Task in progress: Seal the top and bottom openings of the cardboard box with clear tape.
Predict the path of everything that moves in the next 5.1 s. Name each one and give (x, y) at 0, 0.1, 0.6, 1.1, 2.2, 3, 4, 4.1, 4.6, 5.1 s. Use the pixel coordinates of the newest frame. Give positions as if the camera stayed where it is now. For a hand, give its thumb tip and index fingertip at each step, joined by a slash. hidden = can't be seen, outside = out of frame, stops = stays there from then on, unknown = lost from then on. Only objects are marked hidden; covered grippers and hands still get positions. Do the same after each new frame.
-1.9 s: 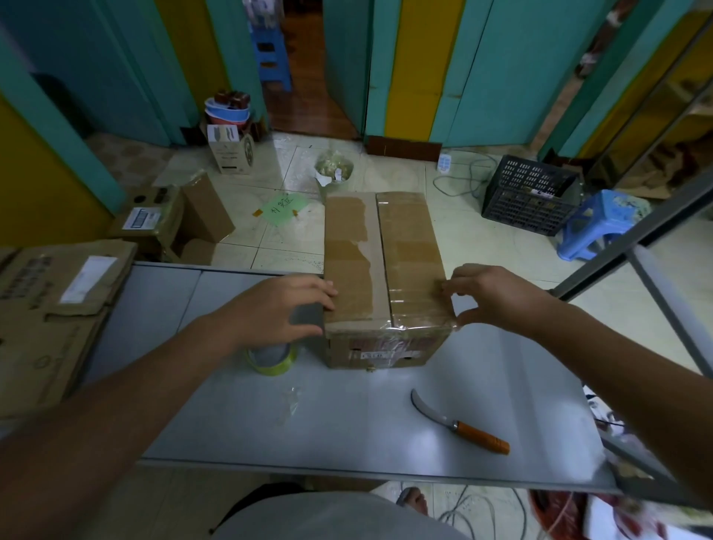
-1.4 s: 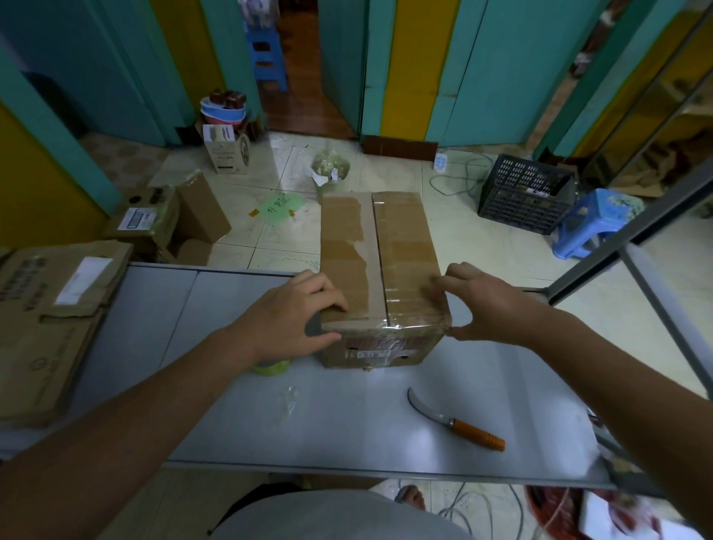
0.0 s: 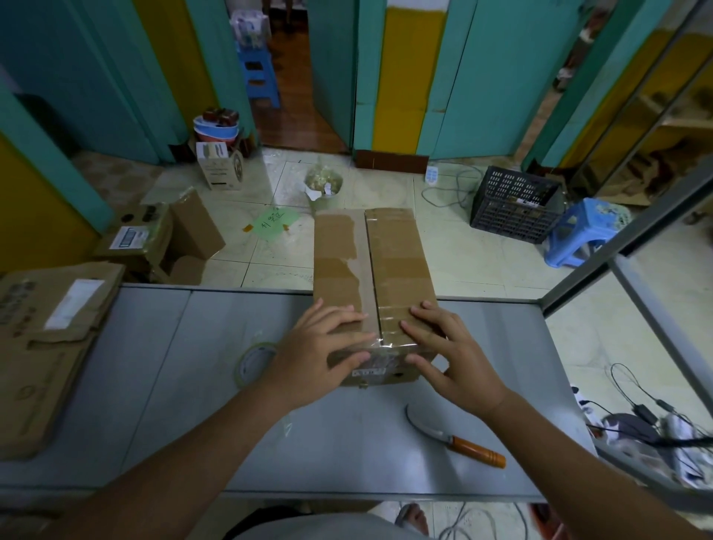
brown cardboard box with pink print: (371, 292) (371, 292) (373, 295) (402, 312) (400, 298) (387, 289) (382, 284) stops
yellowish roll of clear tape: (258, 365) (258, 365) (258, 365) (258, 365) (258, 365) (258, 365) (285, 304) (307, 304) (344, 337) (331, 338)
left hand: (365, 351)/(372, 326) (363, 345)/(362, 305) (331, 303)/(315, 273) (341, 277)/(337, 243) (342, 242)/(321, 221) (311, 314)/(312, 301) (295, 342)/(288, 339) (316, 347)/(309, 342) (343, 360)/(329, 359) (348, 331)/(324, 350)
right hand: (411, 352)/(405, 321) (420, 335)/(417, 302) (411, 329)/(427, 310) (456, 280)/(464, 275) (461, 296)/(452, 298) (443, 305)/(442, 303) (369, 304)/(379, 264) (343, 317)/(353, 261) (387, 303)/(382, 306) (412, 305)/(405, 319)

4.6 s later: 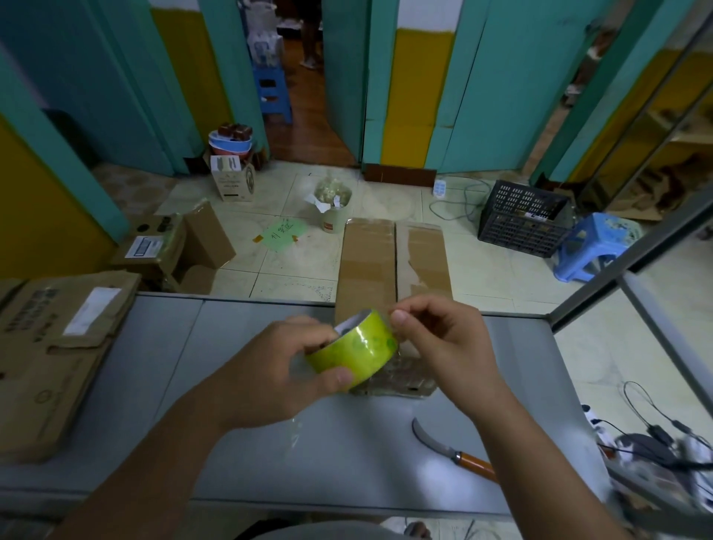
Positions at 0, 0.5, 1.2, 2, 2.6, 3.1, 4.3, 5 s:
yellowish roll of clear tape: (353, 349) (340, 350) (330, 366) (266, 363) (281, 351) (282, 355) (349, 409) (347, 393)
curved knife with orange handle: (459, 458) (459, 458) (459, 458) (459, 458) (459, 458) (459, 458) (459, 458) (492, 432)
left hand: (352, 372)/(338, 370) (357, 343)/(333, 361) (349, 353)/(327, 377) (320, 350)/(266, 354) (327, 343)/(283, 332) (327, 346)/(284, 336) (365, 377)/(353, 380) (366, 367)/(375, 322)
right hand: (395, 316)/(390, 319) (420, 319)/(413, 333) (455, 331)/(445, 346) (492, 344)/(483, 354) (477, 349)/(473, 366) (462, 355)/(459, 369) (464, 409)/(475, 430) (499, 466)/(497, 454)

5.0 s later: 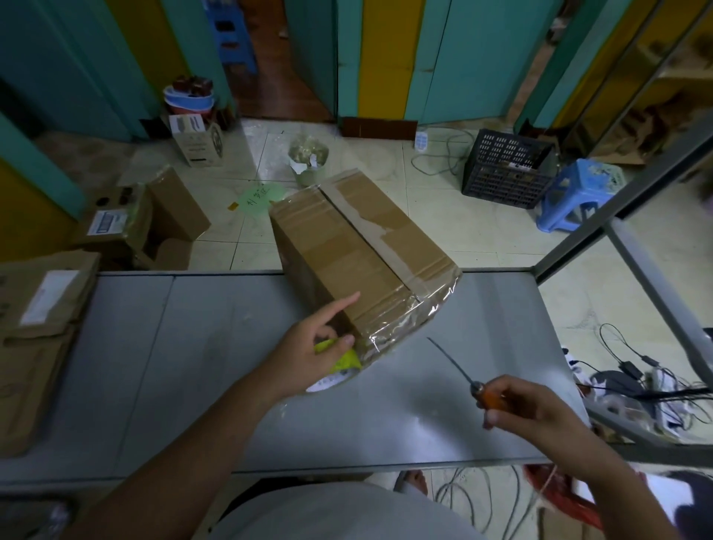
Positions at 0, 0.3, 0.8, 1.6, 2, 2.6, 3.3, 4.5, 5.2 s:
brown cardboard box with pink print: (362, 263) (362, 263) (362, 263) (362, 263) (362, 263) (362, 263) (349, 269) (351, 269) (355, 270)
yellowish roll of clear tape: (331, 364) (321, 373) (320, 357) (323, 356) (321, 356) (313, 358) (265, 347) hidden (261, 376)
curved knife with orange handle: (479, 391) (420, 374) (376, 363) (369, 361) (386, 390) (420, 406) stops
left hand: (350, 336)/(356, 289) (348, 347)/(356, 288) (347, 344)/(352, 285) (344, 340)/(351, 283) (344, 344)/(351, 284) (339, 360)/(352, 289) (301, 371)/(292, 293) (342, 328)/(340, 303) (325, 329)/(333, 305)
right hand: (487, 422)/(485, 410) (437, 403)/(439, 400) (381, 378)/(394, 402) (373, 365)/(390, 394) (396, 399)/(421, 431) (428, 411)/(430, 393) (336, 355)/(349, 312) (357, 328)/(352, 298) (376, 320)/(356, 296)

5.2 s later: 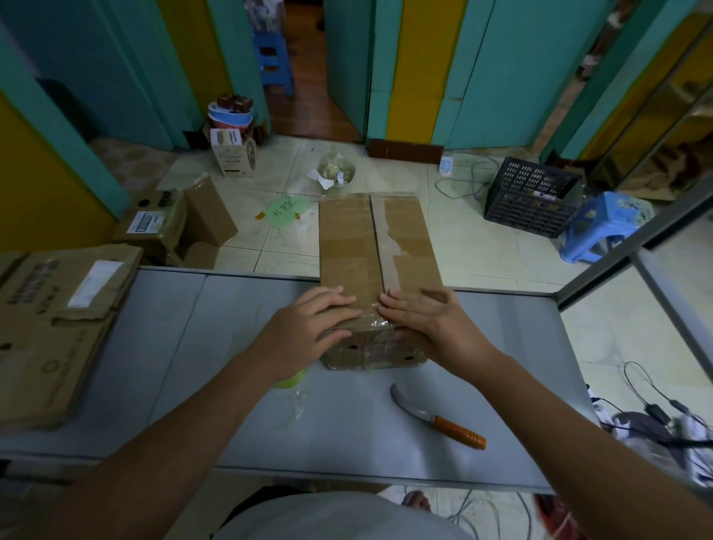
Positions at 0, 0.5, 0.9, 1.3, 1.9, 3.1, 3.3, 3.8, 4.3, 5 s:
left hand: (348, 333)/(357, 310) (334, 334)/(354, 307) (323, 341)/(311, 321) (324, 342)/(320, 332) (321, 344)/(314, 335) (300, 328)/(306, 316) (301, 328)/(306, 317) (301, 327)/(305, 315) (307, 318)/(307, 288) (339, 324)/(334, 299)
right hand: (398, 328)/(380, 304) (421, 335)/(413, 301) (440, 338)/(452, 312) (447, 342)/(450, 328) (446, 347)/(448, 333) (425, 350)/(426, 321) (428, 353)/(429, 322) (426, 351)/(428, 319) (428, 349)/(426, 321) (417, 343)/(422, 319)

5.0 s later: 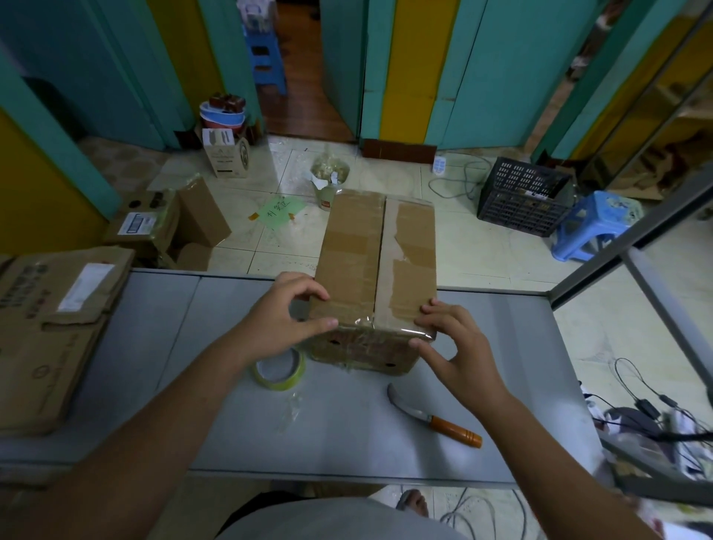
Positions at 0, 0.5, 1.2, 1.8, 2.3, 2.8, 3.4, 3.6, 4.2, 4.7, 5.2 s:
brown cardboard box with pink print: (373, 281) (373, 281) (373, 278) (345, 271) (343, 272) (415, 261) (434, 277) (438, 276) (591, 322) (623, 356) (468, 311)
left hand: (335, 325)/(330, 301) (350, 328)/(355, 313) (369, 320)/(358, 308) (395, 299)/(343, 242) (358, 274)/(339, 231) (340, 276)/(363, 257) (383, 260)/(392, 268) (403, 263)/(392, 247) (551, 325)/(518, 293) (585, 369)/(539, 327) (489, 315)/(477, 283)
right hand: (413, 343)/(418, 319) (385, 330)/(383, 315) (424, 309)/(424, 290) (390, 320)/(385, 299) (382, 319)/(377, 325) (431, 300)/(470, 259) (385, 327)/(391, 275) (385, 322)/(394, 275) (531, 386)/(541, 340) (559, 435)/(575, 383) (518, 345)/(538, 308)

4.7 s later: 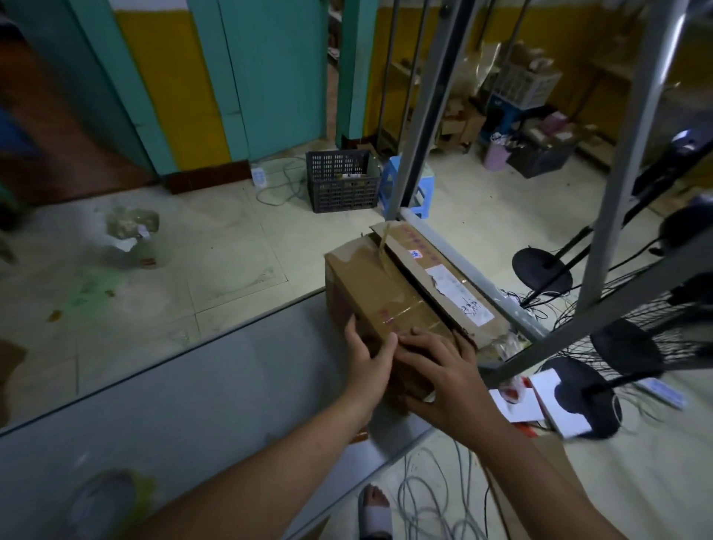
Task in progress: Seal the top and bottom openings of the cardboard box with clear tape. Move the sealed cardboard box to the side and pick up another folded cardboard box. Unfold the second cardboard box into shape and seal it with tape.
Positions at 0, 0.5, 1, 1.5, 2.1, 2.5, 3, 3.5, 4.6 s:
brown cardboard box with pink print: (412, 310) (368, 325) stops
cardboard box with black stripe and white label: hidden hidden hidden hidden hidden hidden hidden outside (61, 400)
left hand: (396, 332)/(358, 310) (303, 329)/(285, 301) outside outside outside outside outside outside (96, 435)/(90, 412)
right hand: (400, 400)/(394, 349) (330, 348)/(337, 303) outside outside outside outside outside (205, 307)/(203, 274) (295, 327)/(282, 311)

